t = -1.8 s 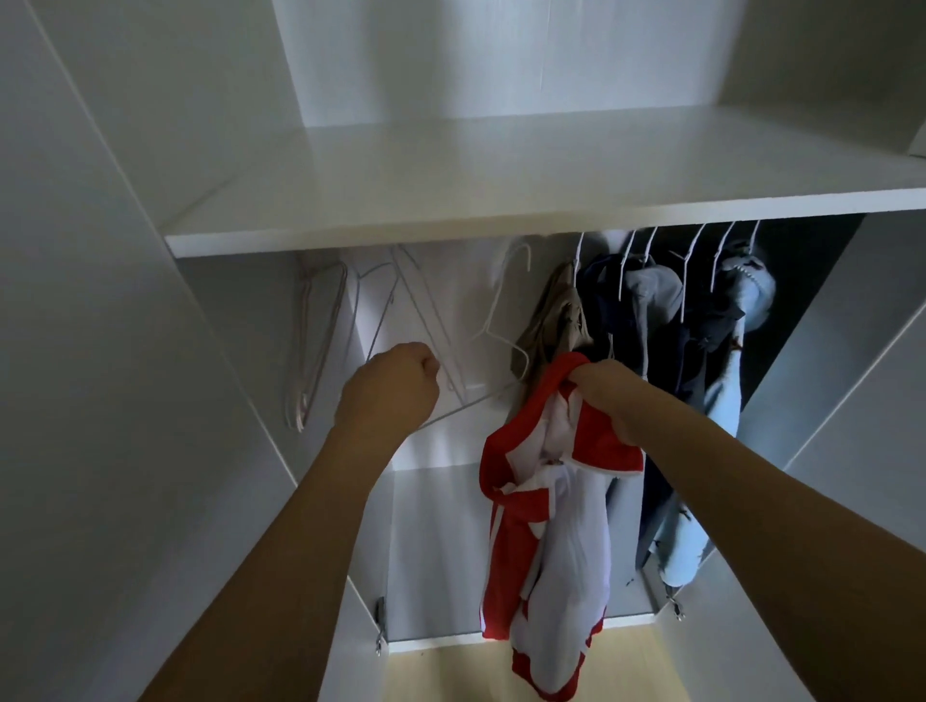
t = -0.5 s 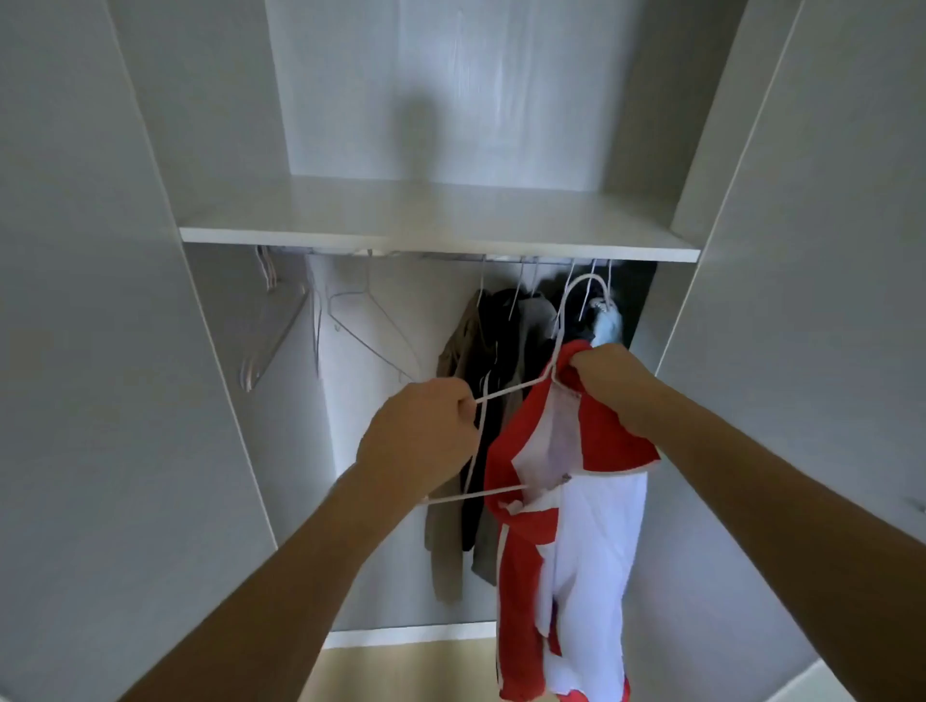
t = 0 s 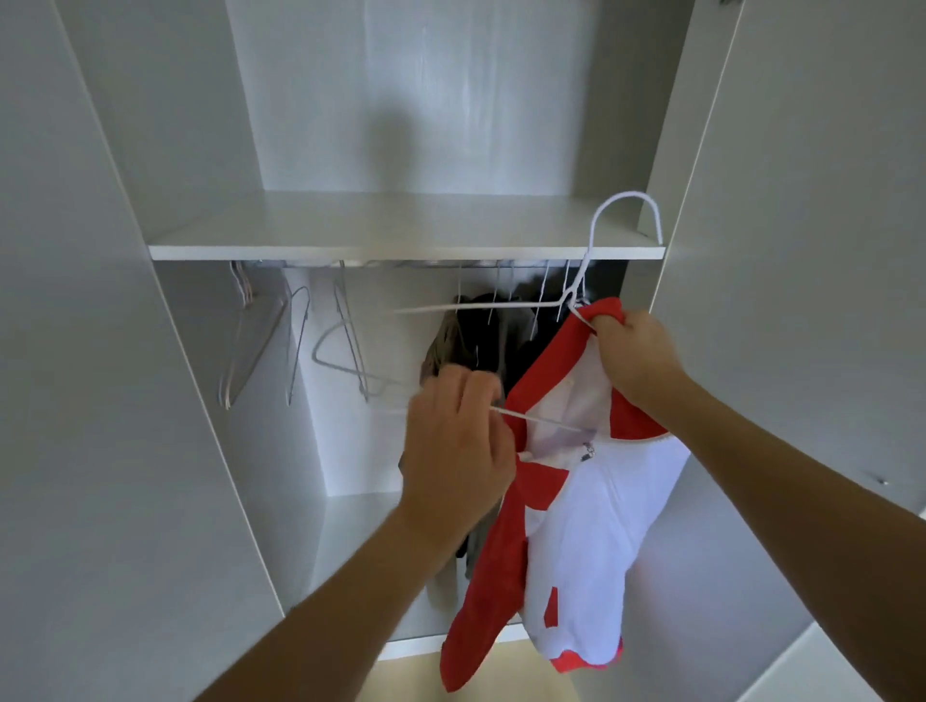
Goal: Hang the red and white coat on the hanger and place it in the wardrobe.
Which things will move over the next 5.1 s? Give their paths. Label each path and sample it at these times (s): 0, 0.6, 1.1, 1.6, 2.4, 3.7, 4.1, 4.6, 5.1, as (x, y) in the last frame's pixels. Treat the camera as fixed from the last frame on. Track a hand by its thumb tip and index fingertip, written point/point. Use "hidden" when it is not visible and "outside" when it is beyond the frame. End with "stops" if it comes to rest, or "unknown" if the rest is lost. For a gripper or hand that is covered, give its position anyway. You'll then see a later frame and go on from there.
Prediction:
red and white coat: (572, 499) (546, 537) (531, 511) (517, 524) (510, 546) (514, 549) (524, 512) (539, 545) (540, 536)
white wire hanger: (535, 347) (580, 364) (575, 371) (583, 392) (573, 430) (560, 430) (572, 420) (578, 426) (569, 405)
left hand: (494, 413)/(496, 397) (462, 380)/(476, 383) (422, 302)/(468, 360) (459, 371)/(462, 372) (432, 392)/(438, 392) (432, 388)/(441, 379) (440, 382)/(446, 372) (451, 372)/(458, 382) (515, 374)/(507, 396)
right hand: (602, 311)/(597, 347) (647, 377)/(637, 415) (635, 390)/(640, 424) (629, 442)/(607, 399) (605, 466)/(587, 456) (587, 439)/(604, 474) (595, 432)/(616, 468) (584, 423)/(604, 448) (560, 379)/(590, 420)

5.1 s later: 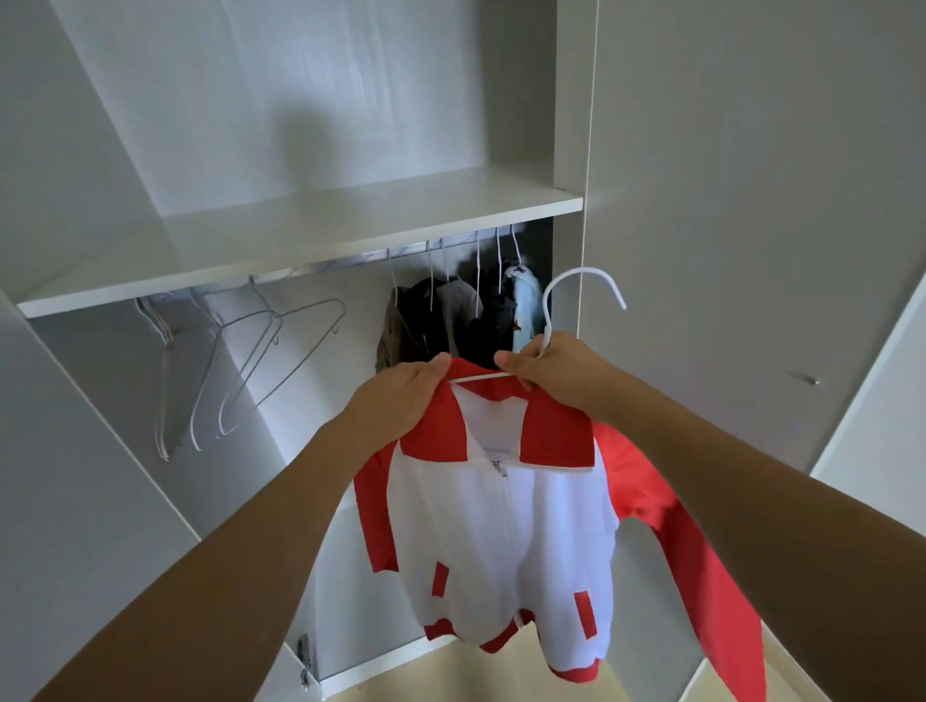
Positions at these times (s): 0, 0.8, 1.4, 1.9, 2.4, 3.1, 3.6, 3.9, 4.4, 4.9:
red and white coat: (506, 514) (422, 580) (317, 639) (304, 605) (379, 510) (369, 460) (380, 466) (389, 476) (390, 475) (389, 511)
white wire hanger: (509, 376) (406, 429) (299, 464) (285, 422) (322, 347) (340, 301) (352, 310) (365, 311) (372, 308) (365, 303)
left hand: (449, 357)/(449, 380) (353, 458)/(337, 475) (251, 499)/(240, 511) (262, 458)/(263, 460) (323, 371)/(328, 382) (341, 314)/(341, 321) (353, 325)/(350, 331) (365, 322)/(361, 330) (377, 324)/(359, 331) (467, 363)/(463, 347)
right hand: (494, 351)/(532, 386) (390, 420)/(440, 446) (365, 432)/(374, 410) (372, 417)/(376, 381) (393, 370)/(400, 357) (390, 344)/(395, 334) (399, 342)/(406, 324) (402, 345)/(410, 323) (409, 351)/(417, 332) (496, 374)/(501, 349)

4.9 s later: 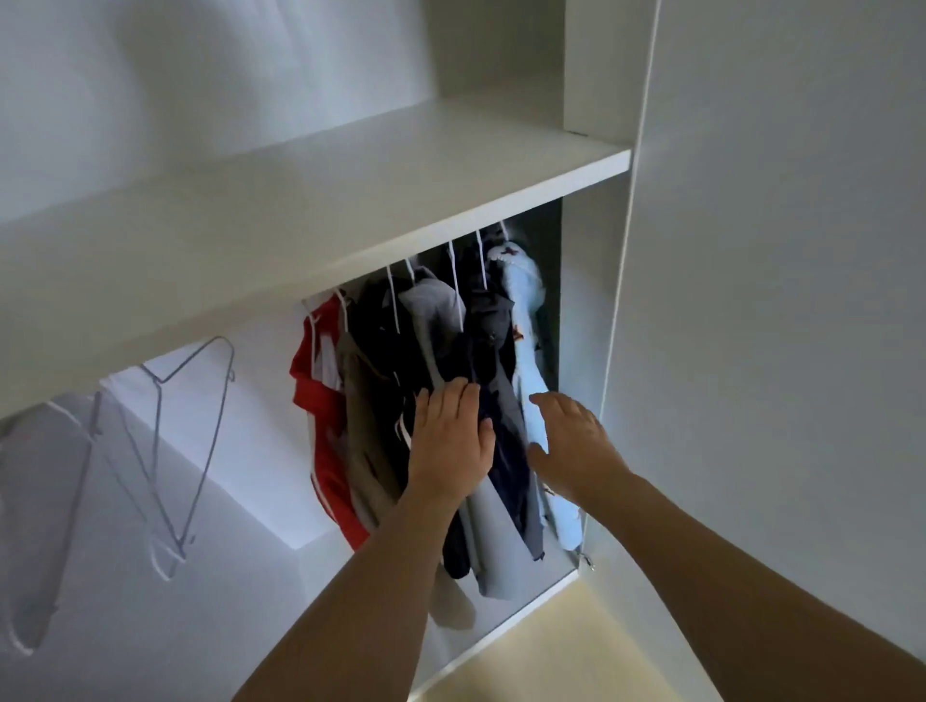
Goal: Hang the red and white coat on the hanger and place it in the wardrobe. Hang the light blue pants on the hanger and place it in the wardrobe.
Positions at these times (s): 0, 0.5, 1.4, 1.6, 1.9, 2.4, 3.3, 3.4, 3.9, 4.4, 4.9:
left hand: (485, 424)/(471, 394) (682, 536)/(667, 504) outside outside unknown
right hand: (533, 441)/(531, 395) (791, 599)/(784, 530) outside unknown

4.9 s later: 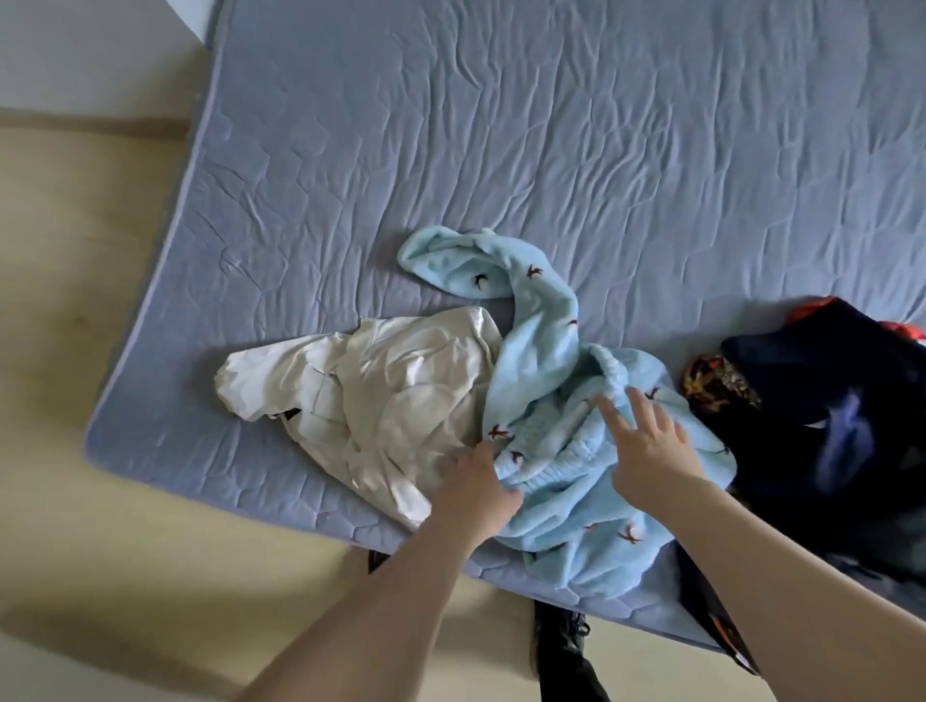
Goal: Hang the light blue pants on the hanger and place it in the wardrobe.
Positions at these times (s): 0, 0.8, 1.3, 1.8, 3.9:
light blue penguin-print pants: (579, 434) (599, 426) hidden hidden hidden
left hand: (511, 488)/(494, 453) (413, 399)/(428, 351) unknown
right hand: (623, 456)/(600, 387) (667, 301)/(623, 249) unknown

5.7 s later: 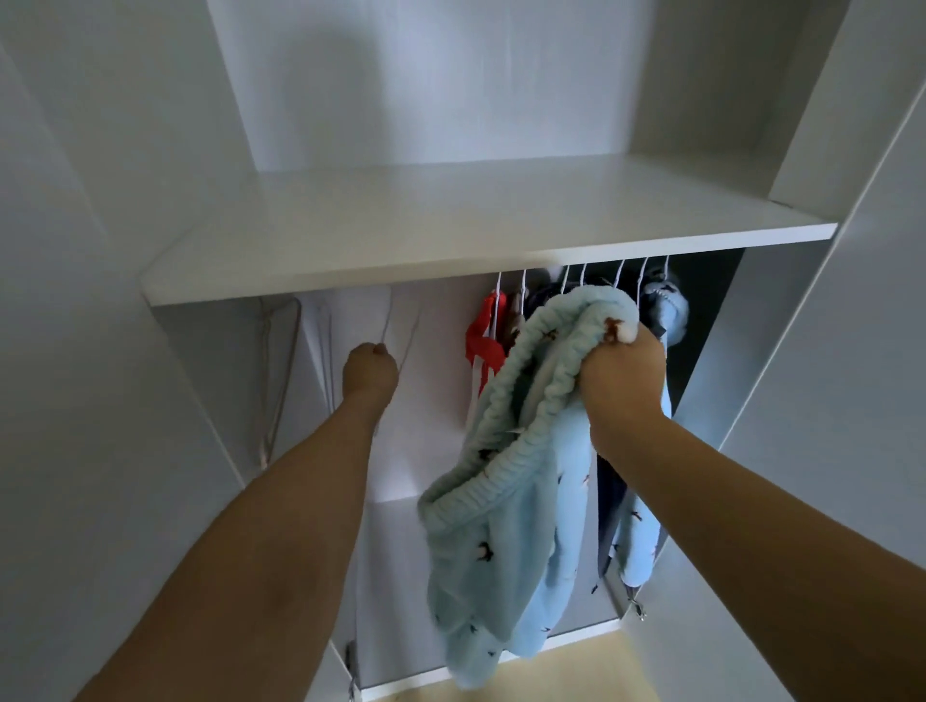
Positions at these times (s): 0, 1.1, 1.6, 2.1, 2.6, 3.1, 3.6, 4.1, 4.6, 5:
white wire hanger: (394, 347) hidden hidden hidden hidden hidden outside outside outside outside

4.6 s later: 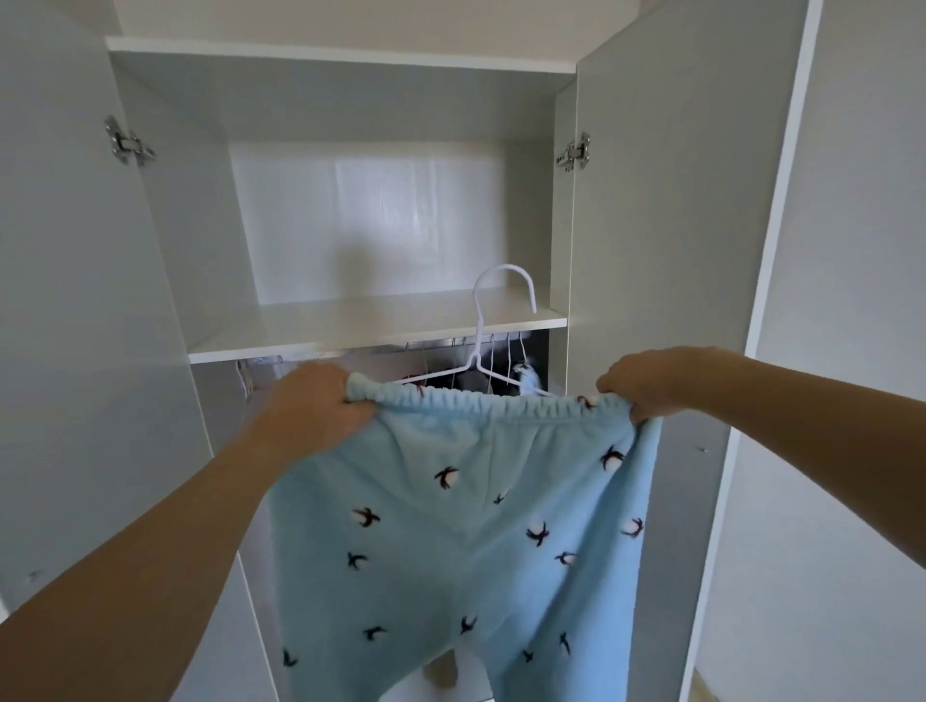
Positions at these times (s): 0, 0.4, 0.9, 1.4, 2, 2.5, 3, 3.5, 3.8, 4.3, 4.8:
light blue penguin-print pants: (470, 528) (464, 539) (484, 578) (483, 581) (493, 581) (499, 581) (479, 554) (467, 585) (468, 595) (469, 594) (470, 602)
white wire hanger: (475, 381) (481, 387) (472, 419) (473, 403) (498, 403) (502, 401) (480, 384) (453, 413) (457, 416) (445, 415) (440, 411)
left hand: (375, 398)/(375, 400) (384, 393)/(366, 411) (415, 413)/(382, 450) (425, 411)/(403, 431) (343, 441)/(353, 489) (311, 402)/(330, 439) (444, 357)/(418, 385) (426, 407)/(388, 443) (431, 413)/(389, 447) (416, 411)/(375, 447) (389, 418)/(353, 451)
right hand: (627, 417)/(613, 402) (561, 395)/(530, 389) (492, 398)/(531, 427) (496, 372)/(556, 390) (524, 364)/(582, 384) (527, 388)/(568, 422) (492, 376)/(557, 389) (529, 376)/(562, 425) (514, 377)/(545, 429) (539, 337)/(548, 410) (506, 394)/(565, 405)

